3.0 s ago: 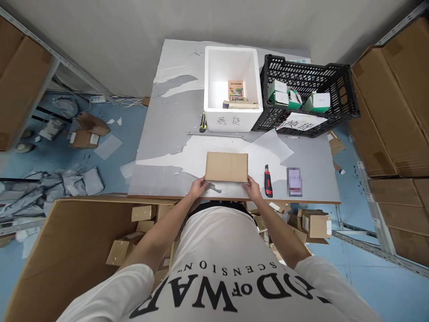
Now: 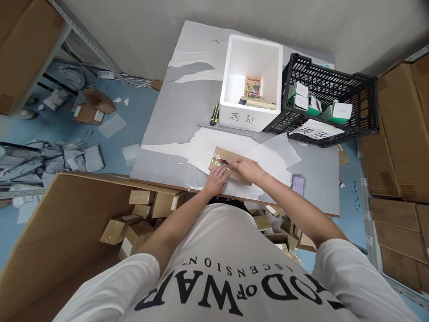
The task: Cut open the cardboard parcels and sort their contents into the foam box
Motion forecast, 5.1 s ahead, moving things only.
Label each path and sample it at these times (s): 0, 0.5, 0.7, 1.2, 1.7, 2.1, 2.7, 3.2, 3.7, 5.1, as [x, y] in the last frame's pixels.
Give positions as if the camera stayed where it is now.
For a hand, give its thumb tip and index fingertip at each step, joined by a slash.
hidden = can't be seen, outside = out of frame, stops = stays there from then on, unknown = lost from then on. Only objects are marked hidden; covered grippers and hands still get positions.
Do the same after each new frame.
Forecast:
small taped cardboard parcel: [231, 166] [234, 166] [233, 166] [234, 164] [236, 166] [236, 166] [237, 167] [235, 165] [238, 161] [239, 163]
red and black utility knife: [231, 164] [267, 175] [272, 177] [282, 181] [270, 184] [270, 185] [268, 198] [272, 188] [273, 166] [261, 184]
left hand: [226, 183]/[230, 172] [223, 179]/[230, 173] [223, 178]/[230, 172] [225, 177]/[231, 171] [231, 178]/[228, 153] [233, 179]/[230, 152] [232, 179]/[229, 152] [222, 154]/[221, 143] [216, 156]/[216, 155] [236, 143]/[238, 140]
right hand: [237, 169]/[227, 159] [273, 182]/[259, 172] [278, 185]/[265, 174] [290, 190]/[280, 177] [267, 191]/[268, 180] [267, 192]/[267, 180] [266, 205]/[263, 193] [268, 191]/[265, 188] [268, 166]/[267, 166] [255, 187]/[253, 186]

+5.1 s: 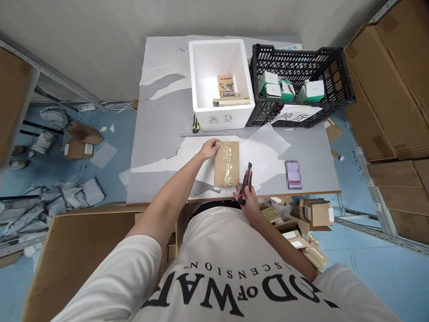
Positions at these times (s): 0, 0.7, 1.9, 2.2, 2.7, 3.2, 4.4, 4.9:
red and black utility knife: [246, 182] [243, 156] [251, 172] [253, 175] [255, 190] hidden [245, 182] [245, 182]
left hand: [220, 145]/[221, 142] [207, 172]/[200, 172] [223, 182]/[208, 160] [223, 181]/[207, 160] [223, 180]/[207, 160] [216, 175]/[207, 161] [219, 187]/[219, 173] [221, 187]/[220, 172]
right hand: [246, 185]/[245, 183] [248, 153]/[246, 150] [257, 178]/[257, 168] [260, 182]/[258, 172] [260, 194]/[257, 184] unknown

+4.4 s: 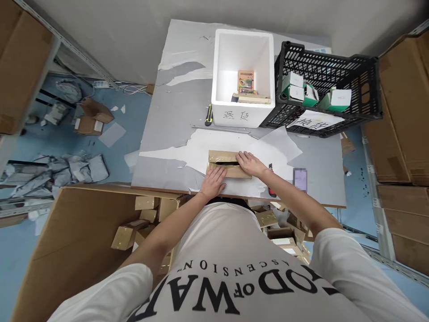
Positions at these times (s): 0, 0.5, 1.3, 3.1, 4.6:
small taped cardboard parcel: [229, 165] [230, 162] [230, 159] [228, 155] [231, 162]
left hand: [225, 184]/[227, 171] [227, 184]/[229, 169] [227, 187]/[228, 170] [221, 166]/[216, 160] [218, 173]/[207, 148]
right hand: [243, 163]/[236, 157] [237, 156]/[233, 152] [222, 143]/[226, 137] [240, 159]/[238, 159] [229, 161]/[232, 158]

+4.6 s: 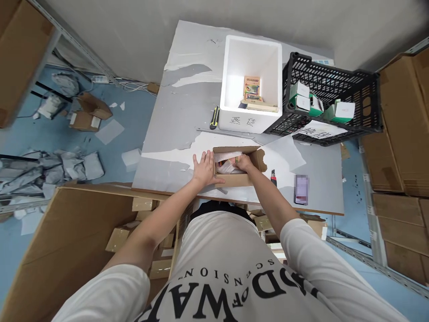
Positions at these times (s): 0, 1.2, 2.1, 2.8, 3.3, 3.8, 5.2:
pink illustrated book: [227, 165] [250, 177] [255, 179] [249, 169] [256, 175] [255, 175] [255, 170]
translucent white wrapping sheet: [229, 162] [258, 170] [263, 178] [276, 172] [283, 168] [270, 190] [270, 190]
left hand: [224, 179]/[214, 153] [247, 185]/[248, 175] [246, 186]/[231, 164] [243, 180]/[241, 176] [248, 184]/[248, 178] [242, 183]/[244, 176] [245, 192]/[237, 187]
right hand: [233, 165]/[237, 163] [274, 160]/[269, 142] [268, 181]/[266, 177] unknown

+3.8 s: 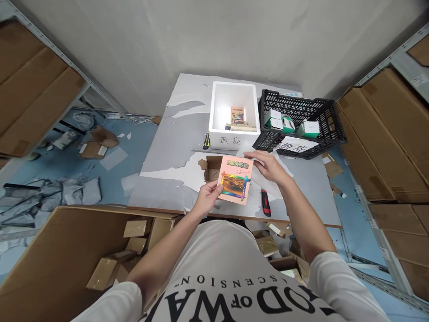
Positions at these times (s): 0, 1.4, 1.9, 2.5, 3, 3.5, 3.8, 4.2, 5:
pink illustrated book: [235, 180] [235, 175] [238, 178] [236, 178] [239, 170] [239, 173] [239, 171] [243, 122] [244, 125]
left hand: [223, 186]/[227, 183] [226, 194]/[222, 193] [231, 198]/[231, 198] [230, 197]/[229, 197] [231, 195]/[232, 194] [233, 194]/[234, 197] [226, 187]/[228, 190] [207, 180]/[206, 178] [209, 191]/[208, 182]
right hand: [256, 161]/[242, 154] [242, 157]/[236, 153] [238, 157]/[240, 154] [242, 158]/[237, 156] [244, 150]/[244, 152] [243, 152]/[243, 154] [245, 153]/[243, 150] [253, 118]/[255, 117] [257, 181]/[256, 174]

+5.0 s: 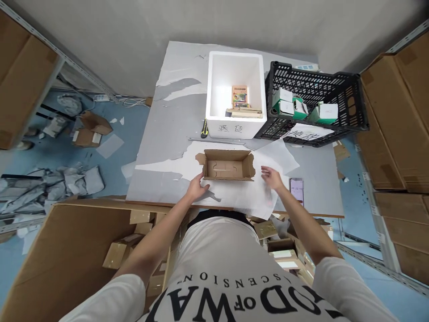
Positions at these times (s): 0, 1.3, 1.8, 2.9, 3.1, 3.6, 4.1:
small taped cardboard parcel: [227, 165] [255, 182] [273, 189] hidden hidden hidden hidden
translucent white wrapping sheet: [259, 195] [257, 213] [262, 217] hidden hidden hidden hidden
left hand: [208, 186]/[207, 176] [235, 192]/[232, 181] [244, 197]/[242, 181] [267, 222]/[268, 203] [232, 194]/[226, 175] [161, 223]/[146, 208] [124, 279]/[113, 269]
right hand: [260, 174]/[259, 166] [268, 201]/[266, 198] [284, 216]/[286, 211] [291, 234]/[297, 225] [272, 196]/[277, 183] [217, 177]/[219, 156] [169, 214]/[168, 193]

